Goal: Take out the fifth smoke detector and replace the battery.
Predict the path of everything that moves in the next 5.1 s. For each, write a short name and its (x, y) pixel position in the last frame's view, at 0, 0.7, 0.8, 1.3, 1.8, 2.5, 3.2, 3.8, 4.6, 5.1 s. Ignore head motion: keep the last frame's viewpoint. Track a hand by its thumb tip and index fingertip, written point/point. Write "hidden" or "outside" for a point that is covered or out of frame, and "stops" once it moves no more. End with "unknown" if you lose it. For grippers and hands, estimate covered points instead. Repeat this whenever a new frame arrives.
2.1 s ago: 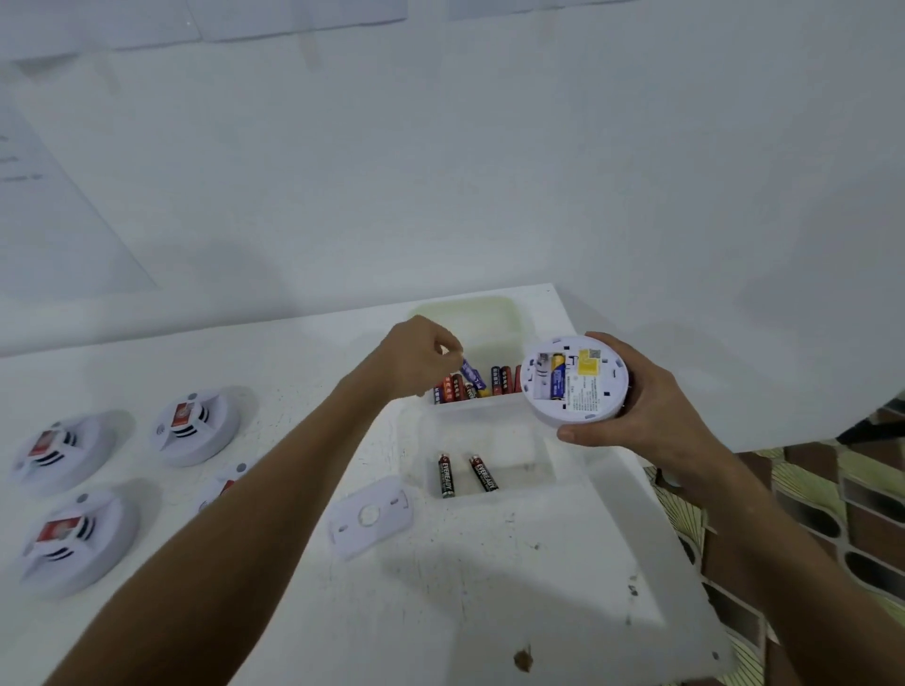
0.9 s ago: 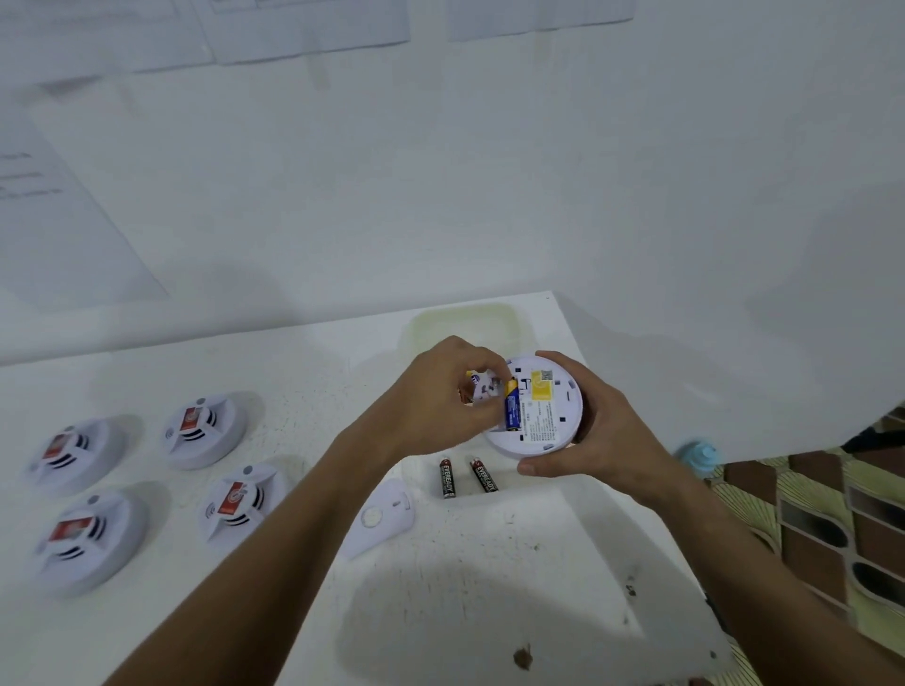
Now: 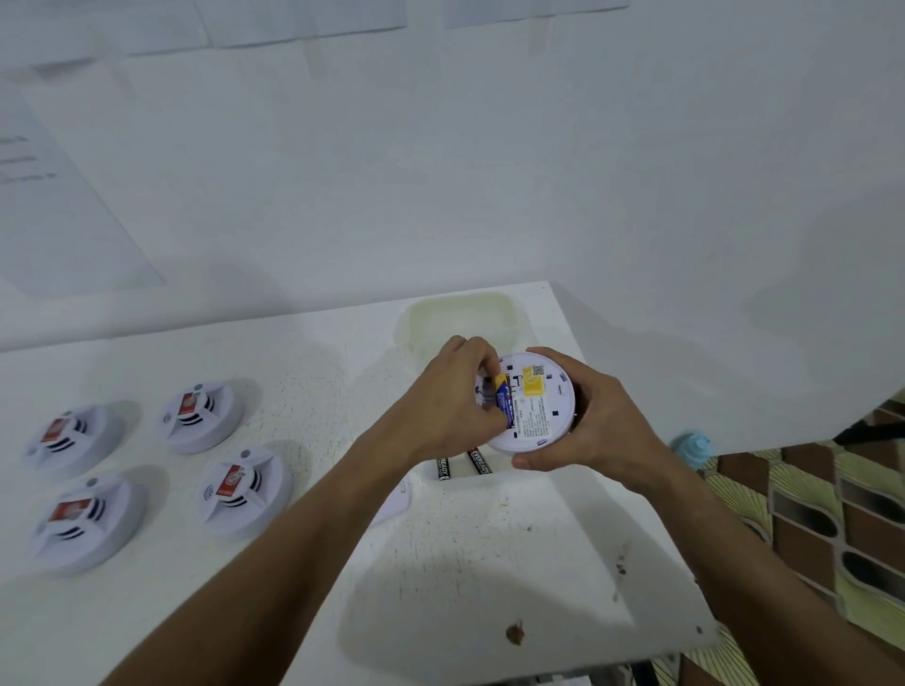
white round smoke detector: (526, 402) (564, 383) (570, 383) (578, 390) (579, 420) (591, 451) (562, 432) (559, 422) (575, 421) (598, 429)
blue and yellow battery: (505, 399) (468, 341) (476, 351) (481, 363) (448, 363) stops
black Eveready battery: (479, 461) (479, 461) (479, 461) (479, 461) (479, 461) (486, 462) (529, 394) (541, 419) (560, 420) (582, 426)
left hand: (506, 408)/(498, 378) (474, 320)/(457, 317) (482, 329)/(466, 327) (475, 349)/(474, 349) (484, 408)/(471, 391) (492, 439)/(475, 440) (537, 389)/(531, 371) (542, 493)/(542, 388) (466, 435)/(461, 391) (450, 460)/(441, 371)
right hand: (519, 464)/(515, 365) (554, 445)/(565, 351) (561, 443)/(571, 349) (569, 448)/(576, 358) (574, 489)/(578, 382) (588, 522)/(591, 414) (554, 500)/(555, 390) (558, 488)/(551, 380) (578, 492)/(569, 385) (601, 496)/(592, 394)

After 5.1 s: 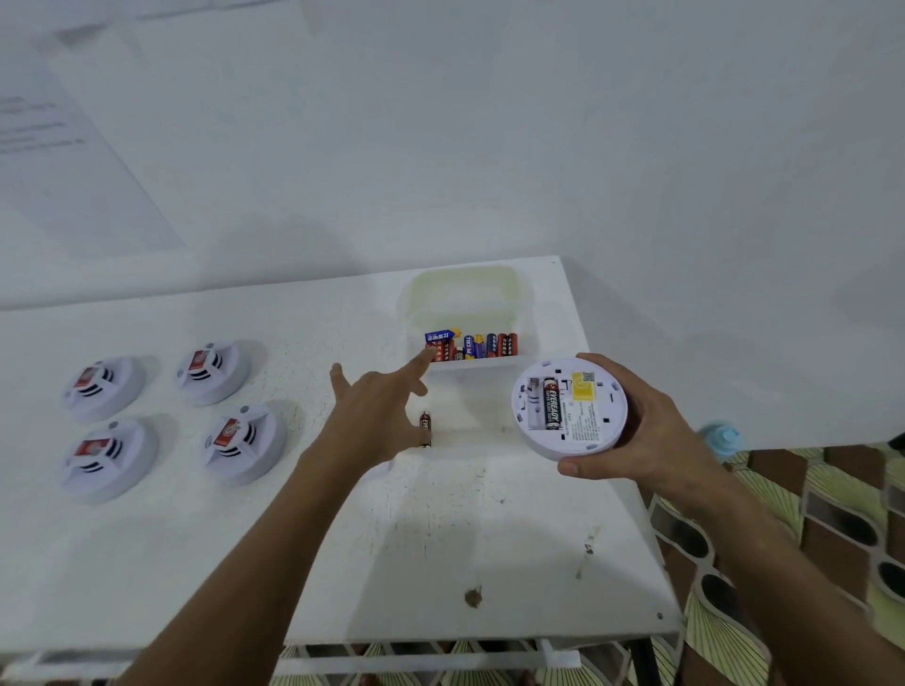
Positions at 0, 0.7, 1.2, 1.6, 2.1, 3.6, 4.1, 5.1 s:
white round smoke detector: (570, 407) (556, 409) (542, 406) (516, 403) (489, 398) (443, 415) (418, 424) (311, 422)
black Eveready battery: (552, 403) (539, 406) (525, 404) (496, 402) (466, 400) (418, 419) (394, 429) hidden
black Eveready battery: (426, 429) (439, 420) (434, 399) (447, 359) (450, 398) (420, 416) (398, 425) hidden
white detector mounting plate: (378, 468) (378, 468) (378, 468) (378, 468) hidden (353, 458) (318, 441) (304, 409)
left hand: (430, 429)/(427, 342) (439, 428)/(430, 337) (436, 407)/(420, 332) (454, 376)/(450, 329) (449, 420)/(446, 389) (364, 492)/(332, 426) (335, 469)/(300, 433) (300, 448)/(303, 387)
right hand: (565, 475)/(568, 372) (553, 481)/(555, 374) (540, 478)/(541, 367) (514, 476)/(510, 359) (486, 470)/(481, 357) (448, 489)/(434, 376) (425, 499)/(411, 383) (312, 493)/(315, 374)

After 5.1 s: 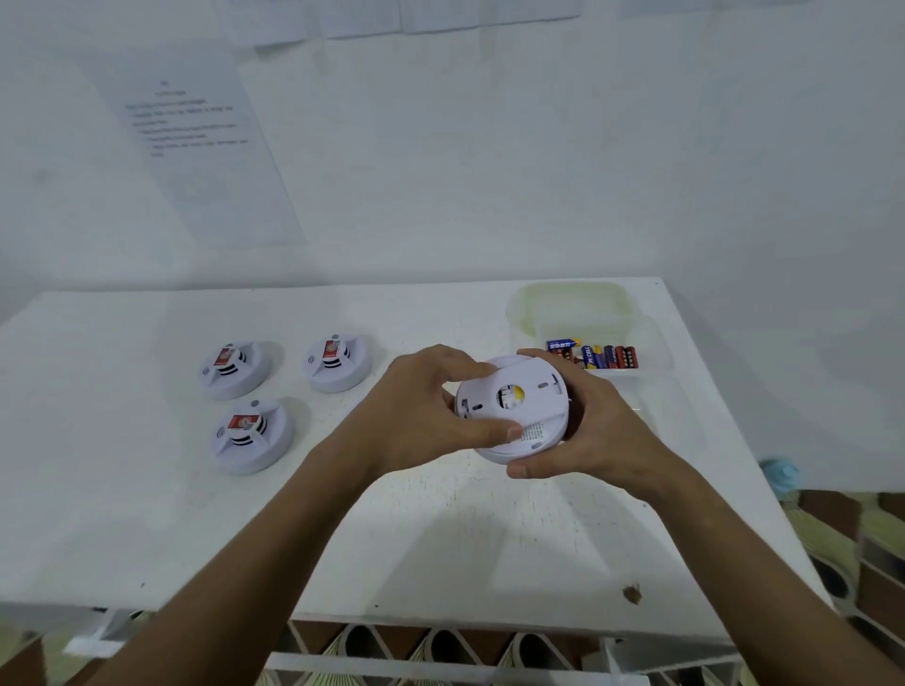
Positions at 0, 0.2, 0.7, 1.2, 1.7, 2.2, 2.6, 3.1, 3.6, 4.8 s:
white round smoke detector: (515, 409) (513, 409) (516, 414) (528, 401) (531, 406) (530, 407) (518, 400) (521, 394) (498, 399) (482, 407)
white detector mounting plate: (511, 396) (508, 400) (512, 407) (527, 391) (529, 396) (528, 397) (522, 395) hidden hidden hidden
left hand: (521, 430)/(504, 376) (518, 434)/(501, 370) (528, 429)/(510, 366) (529, 422)/(509, 367) (519, 436)/(531, 365) (508, 436)/(520, 354) (493, 444)/(504, 354) (509, 452)/(503, 340) (493, 451)/(491, 351) (479, 453)/(474, 358)
right hand: (513, 475)/(507, 366) (511, 475)/(506, 365) (516, 479)/(507, 373) (524, 466)/(524, 359) (537, 471)/(524, 363) (542, 473)/(517, 366) (522, 465)/(516, 355) (520, 459)/(516, 351) (513, 470)/(498, 349) (495, 480)/(483, 356)

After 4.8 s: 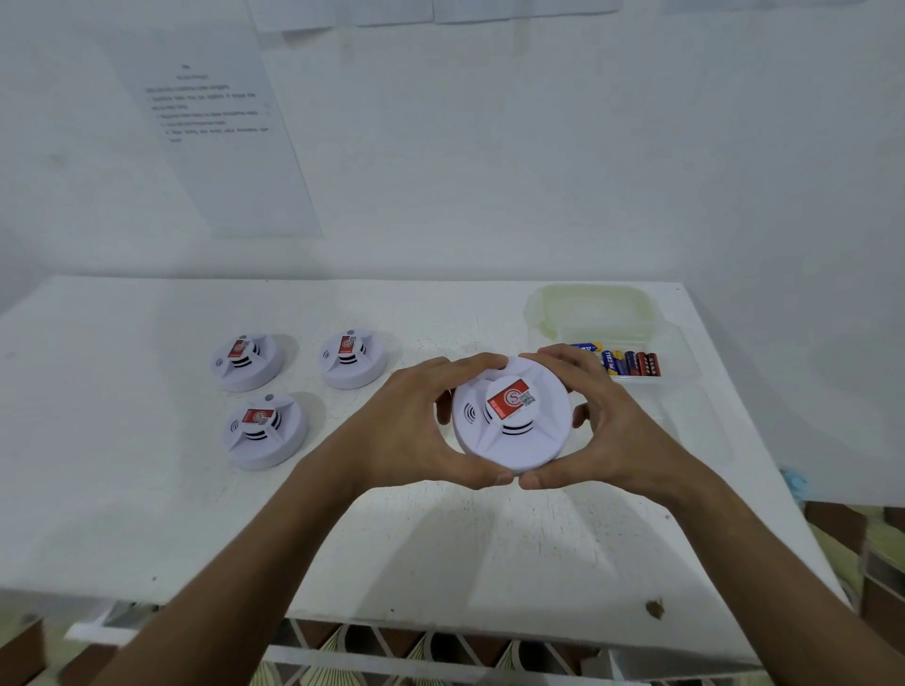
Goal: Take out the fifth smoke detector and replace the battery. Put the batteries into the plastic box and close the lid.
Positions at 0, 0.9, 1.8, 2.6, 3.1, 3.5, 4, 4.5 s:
white round smoke detector: (512, 413) (519, 409) (505, 399) (478, 367) (459, 345) (455, 352) (452, 355) (465, 361)
left hand: (510, 462)/(503, 362) (516, 466)/(515, 363) (500, 451)/(499, 351) (474, 408)/(471, 327) (456, 381)/(453, 318) (450, 384)/(447, 347) (434, 384)/(430, 364) (551, 302)/(547, 267)
right hand: (526, 489)/(513, 360) (530, 488)/(519, 358) (514, 470)/(510, 347) (485, 427)/(489, 323) (465, 391)/(469, 314) (456, 393)/(472, 332) (454, 391)/(463, 353) (595, 304)/(601, 267)

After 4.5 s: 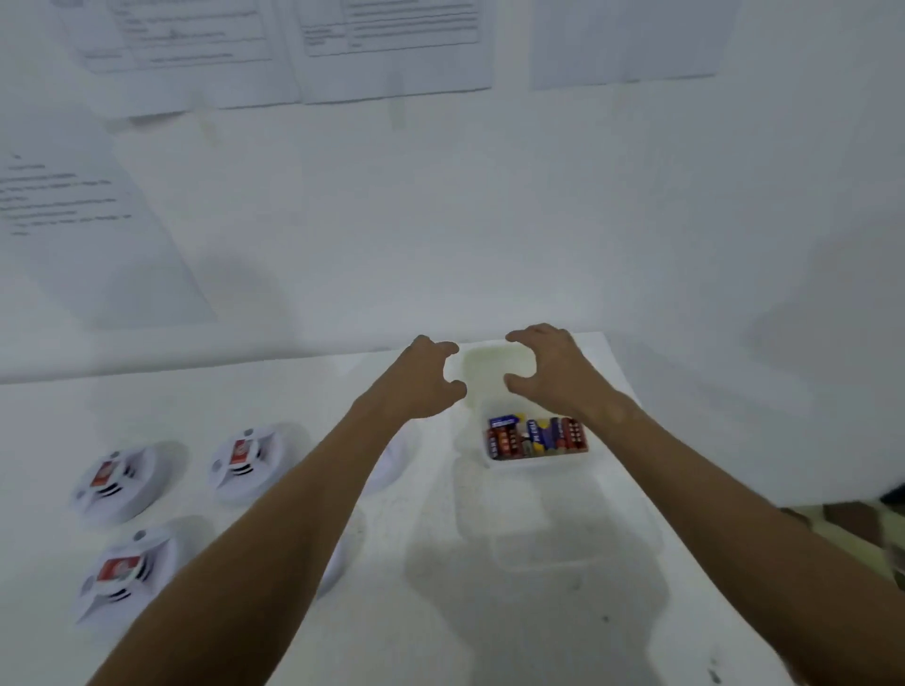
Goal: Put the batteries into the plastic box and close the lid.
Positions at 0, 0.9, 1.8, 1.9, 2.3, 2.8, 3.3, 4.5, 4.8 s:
translucent green-rimmed lid: (498, 372) (527, 332) (575, 526) (580, 542) (584, 549) (586, 601) (572, 575) (593, 590) (585, 568)
clear plastic box: (554, 519) (554, 519) (554, 519) (554, 519) (587, 564) (588, 613) (574, 588) (590, 599) (585, 578)
left hand: (461, 381)/(455, 340) (499, 326)/(442, 301) (527, 519)/(468, 483) (530, 538)/(474, 500) (572, 570)/(470, 501) (520, 582)/(464, 527) (547, 598)/(492, 524) (587, 580)/(550, 473) (563, 566)/(491, 519)
right hand: (506, 378)/(509, 336) (552, 338)/(577, 296) (613, 536)/(640, 473) (621, 556)/(646, 486) (621, 528)/(632, 441) (634, 574)/(633, 520) (600, 560)/(624, 486) (602, 547)/(648, 443) (606, 550)/(651, 477)

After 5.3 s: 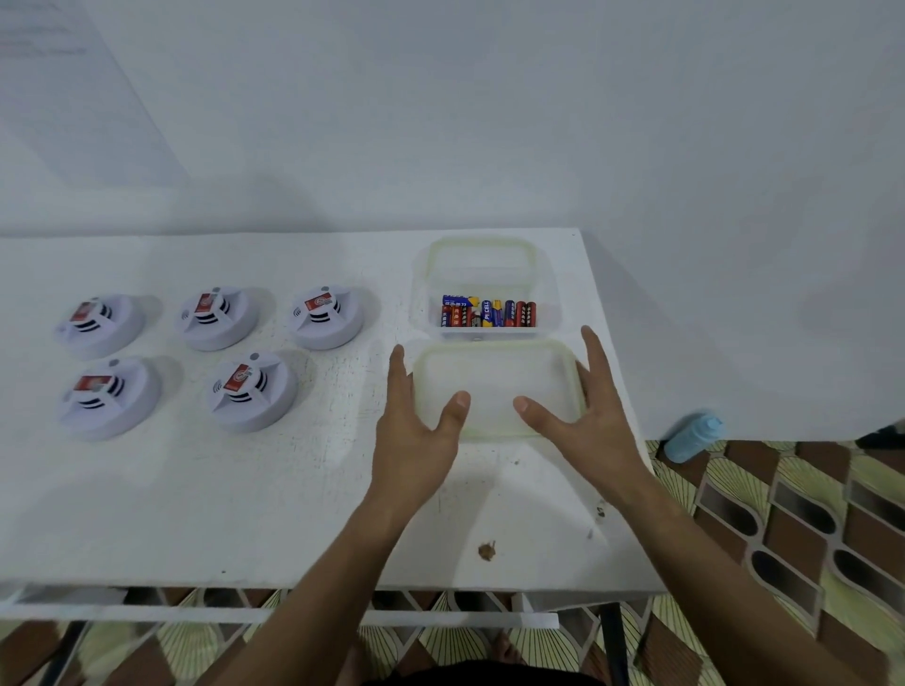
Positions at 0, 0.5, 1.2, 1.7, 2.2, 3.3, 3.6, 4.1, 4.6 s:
translucent green-rimmed lid: (481, 265) (481, 265) (481, 265) (482, 258) (489, 218) (490, 285) (492, 288) (477, 281) (473, 274)
left hand: (464, 392)/(400, 341) (440, 353)/(401, 316) (452, 242)/(435, 227) (446, 252)/(418, 234) (455, 208)/(412, 167) (468, 289)/(413, 249) (465, 288)/(415, 243) (469, 281)/(409, 246) (484, 279)/(413, 244)
right hand: (517, 399)/(580, 325) (532, 372)/(565, 316) (514, 250)/(525, 227) (504, 252)/(528, 223) (517, 221)/(558, 160) (508, 297)/(561, 228) (521, 300)/(558, 239) (488, 272)/(512, 232) (492, 279)/(519, 228)

